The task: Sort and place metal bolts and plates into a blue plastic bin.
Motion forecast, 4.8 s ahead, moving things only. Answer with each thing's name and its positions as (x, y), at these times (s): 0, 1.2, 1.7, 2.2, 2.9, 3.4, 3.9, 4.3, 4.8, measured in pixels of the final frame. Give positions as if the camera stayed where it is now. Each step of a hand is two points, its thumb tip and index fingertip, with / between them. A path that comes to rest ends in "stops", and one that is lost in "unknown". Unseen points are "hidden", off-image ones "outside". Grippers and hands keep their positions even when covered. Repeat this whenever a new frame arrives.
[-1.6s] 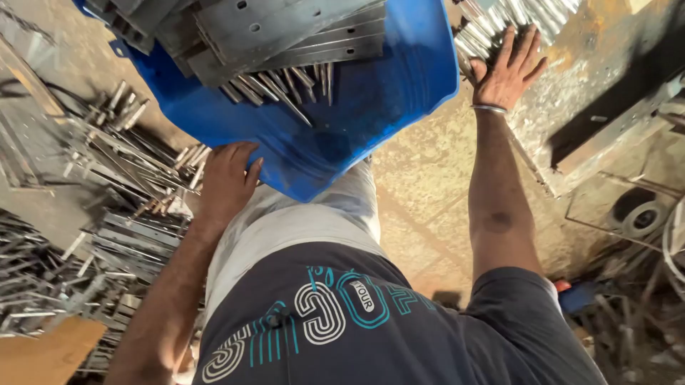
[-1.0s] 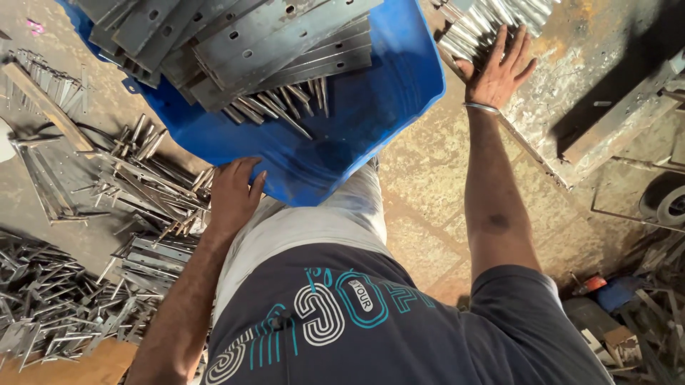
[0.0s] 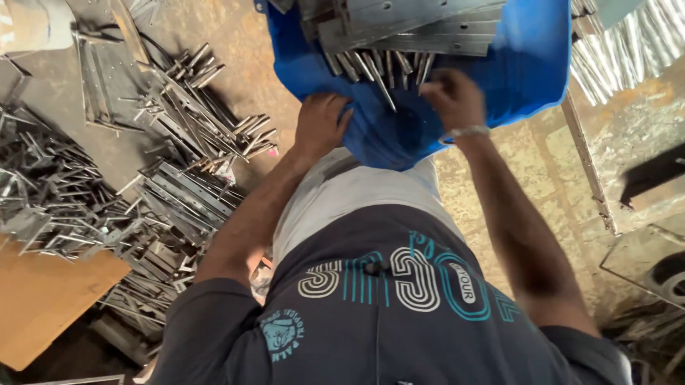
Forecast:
small bunch of steel bolts: (413, 70) (408, 76) (402, 109) (396, 109) (564, 79) (571, 52) (566, 42) (571, 40) hidden
single steel bolt: (381, 86) (381, 86) (381, 86) (381, 69) (363, 117) (344, 120) (346, 116) (372, 105) (454, 62)
left hand: (353, 114)/(350, 102) (354, 115)/(353, 113) (363, 96)/(360, 93) (380, 84)/(396, 84) (350, 83)/(358, 80) (322, 86)/(330, 84) (318, 84)/(330, 82) (345, 71)/(361, 71) (418, 59)/(424, 47)
right hand: (424, 86)/(437, 75) (390, 83)/(392, 84) (398, 107)/(400, 115) (388, 128)/(392, 127) (546, 94)/(554, 82) (543, 65)/(558, 65) (544, 55)/(556, 48) (547, 53)/(561, 45) (455, 80)/(461, 70)

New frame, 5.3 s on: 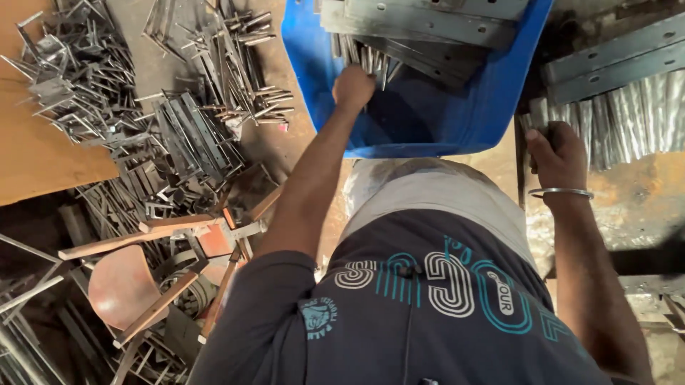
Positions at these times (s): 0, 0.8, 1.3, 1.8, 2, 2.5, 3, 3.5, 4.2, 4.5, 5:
single steel bolt: (539, 120) (542, 120) (657, 178) hidden hidden hidden hidden hidden hidden hidden hidden
single steel bolt: (364, 73) (522, 117) (669, 182) (681, 140) outside hidden hidden hidden hidden hidden hidden
large bunch of steel bolts: hidden hidden (412, 60) (412, 60) (412, 60) (412, 60) (412, 60) (451, 62) (460, 63) (462, 98) (497, 105)
left hand: (373, 76)/(363, 78) (517, 142)/(498, 136) (472, 127)/(469, 123) (437, 129)/(434, 127) (434, 130)/(433, 127) (390, 112)/(391, 109) (370, 114)/(374, 114) (369, 113)/(372, 115) (373, 118)/(375, 120) (406, 106)/(414, 111) (487, 115)/(492, 107)
right hand: (531, 131)/(538, 140) (540, 123)/(530, 122) (644, 172)/(653, 168) (649, 148)/outside (656, 149)/outside (568, 109)/(579, 98) (415, 93)/(431, 81) (425, 71)/(477, 64) (447, 75)/(460, 80) (462, 118)/(464, 122) (468, 143)/(492, 121)

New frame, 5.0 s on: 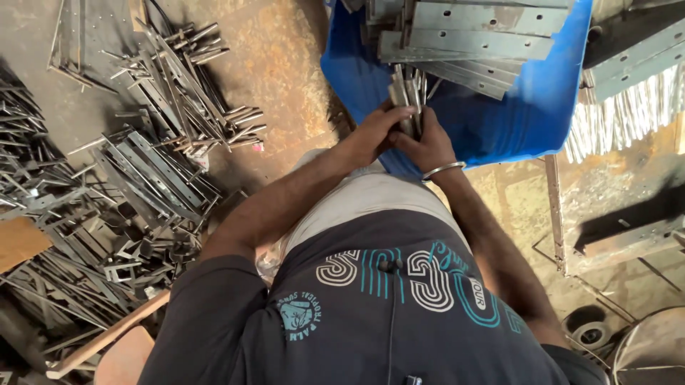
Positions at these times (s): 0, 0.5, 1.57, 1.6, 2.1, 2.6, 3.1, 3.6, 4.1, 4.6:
large bunch of steel bolts: (409, 101) (368, 114) (375, 116) (373, 115) (366, 110) (391, 109) (378, 114) (385, 111) (397, 111) (429, 111)
few steel bolts: hidden (422, 84) (431, 114) (430, 115) (444, 106) (406, 112) (390, 109) (399, 106) (411, 104) hidden
left hand: (409, 108)/(413, 100) (374, 109)/(379, 104) (374, 112)/(383, 104) (372, 110)/(382, 104) (366, 100)/(382, 92) (390, 96)/(406, 87) (368, 98)/(390, 103) (357, 90)/(396, 90) (366, 87)/(410, 91) (426, 126)/(425, 111)
right hand: (397, 136)/(415, 113) (406, 107)/(410, 118) (425, 141)/(434, 135) (425, 144)/(433, 138) (449, 123)/(451, 133) (410, 147)/(426, 147) (399, 140)/(405, 146) (405, 135)/(419, 147) (403, 141)/(415, 146) (430, 112)/(431, 100)

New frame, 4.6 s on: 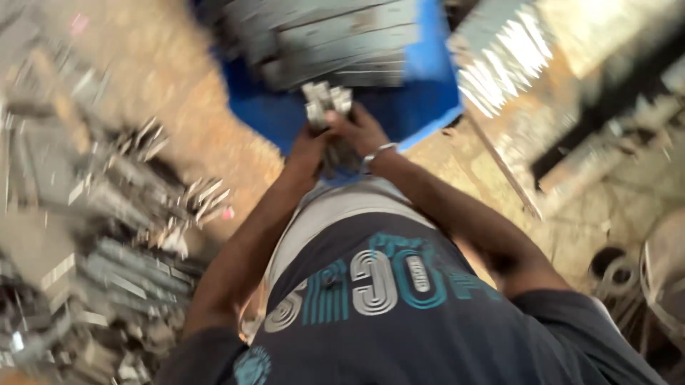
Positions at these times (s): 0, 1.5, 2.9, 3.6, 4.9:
large bunch of steel bolts: (330, 115) (475, 26) (462, 44) hidden hidden
handful of steel bolts: hidden (244, 100) (244, 100) (244, 100) (309, 92)
left hand: (335, 129)/(331, 116) (347, 121)/(353, 119) (316, 113)/(327, 113) (227, 163)/(239, 155) (246, 96)/(242, 86)
right hand: (330, 116)/(331, 104) (466, 40)/(473, 33) (486, 53)/(501, 54) (304, 102)/(304, 77) (277, 88)/(314, 76)

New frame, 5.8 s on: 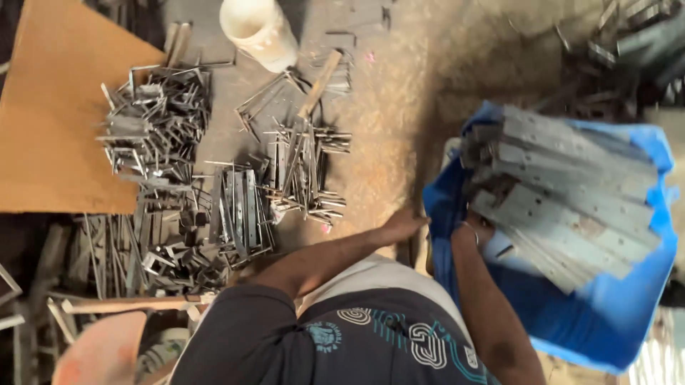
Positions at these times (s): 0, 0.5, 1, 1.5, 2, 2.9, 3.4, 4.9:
handful of steel bolts: hidden hidden (476, 226) (484, 223) (471, 252) (465, 290) (467, 286) (472, 286)
left hand: (431, 219)/(425, 208) (440, 225)/(435, 231) (438, 227)/(431, 233) (442, 229)/(436, 232) (433, 242)/(427, 246) (423, 232)/(420, 238) (420, 232)/(421, 229) (422, 228)/(417, 208)
right hand: (486, 180)/(487, 176) (486, 197)/(484, 190) (471, 202)/(473, 205) (480, 203)/(482, 204) (462, 252)/(466, 258) (498, 312)/(492, 304) (487, 303)/(489, 287) (492, 274)/(513, 251)

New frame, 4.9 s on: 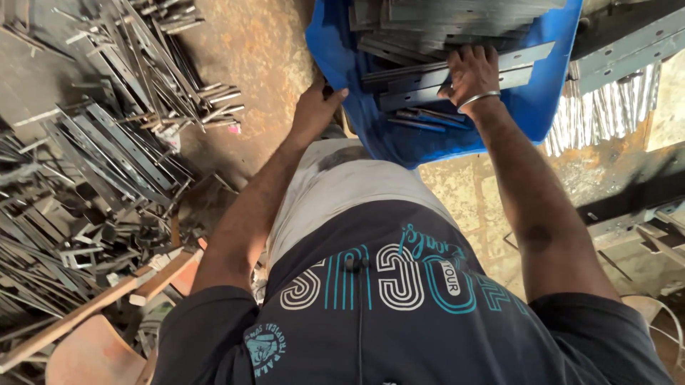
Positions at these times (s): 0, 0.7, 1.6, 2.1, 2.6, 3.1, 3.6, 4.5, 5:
handful of steel bolts: (426, 119) (443, 118) (430, 119) (435, 121) (438, 112) (309, 99) (298, 124) (301, 132) (302, 130)
steel plate with holes: (455, 89) (453, 86) (450, 73) (451, 68) (452, 64) (455, 78) (455, 93) (444, 96) (438, 111)
few steel plates with holes: (460, 68) (465, 64) (459, 49) (460, 46) (460, 43) (421, 66) (424, 89) (425, 82) (430, 86)
left hand: (347, 91)/(330, 70) (423, 117)/(421, 111) (413, 113)/(412, 114) (412, 134)/(413, 123) (410, 119)/(412, 112) (328, 107)/(322, 106) (317, 131)/(312, 130) (320, 139)/(316, 138) (321, 139)/(317, 137)
right hand: (440, 95)/(453, 57) (448, 84)/(449, 49) (446, 73)/(447, 37) unknown

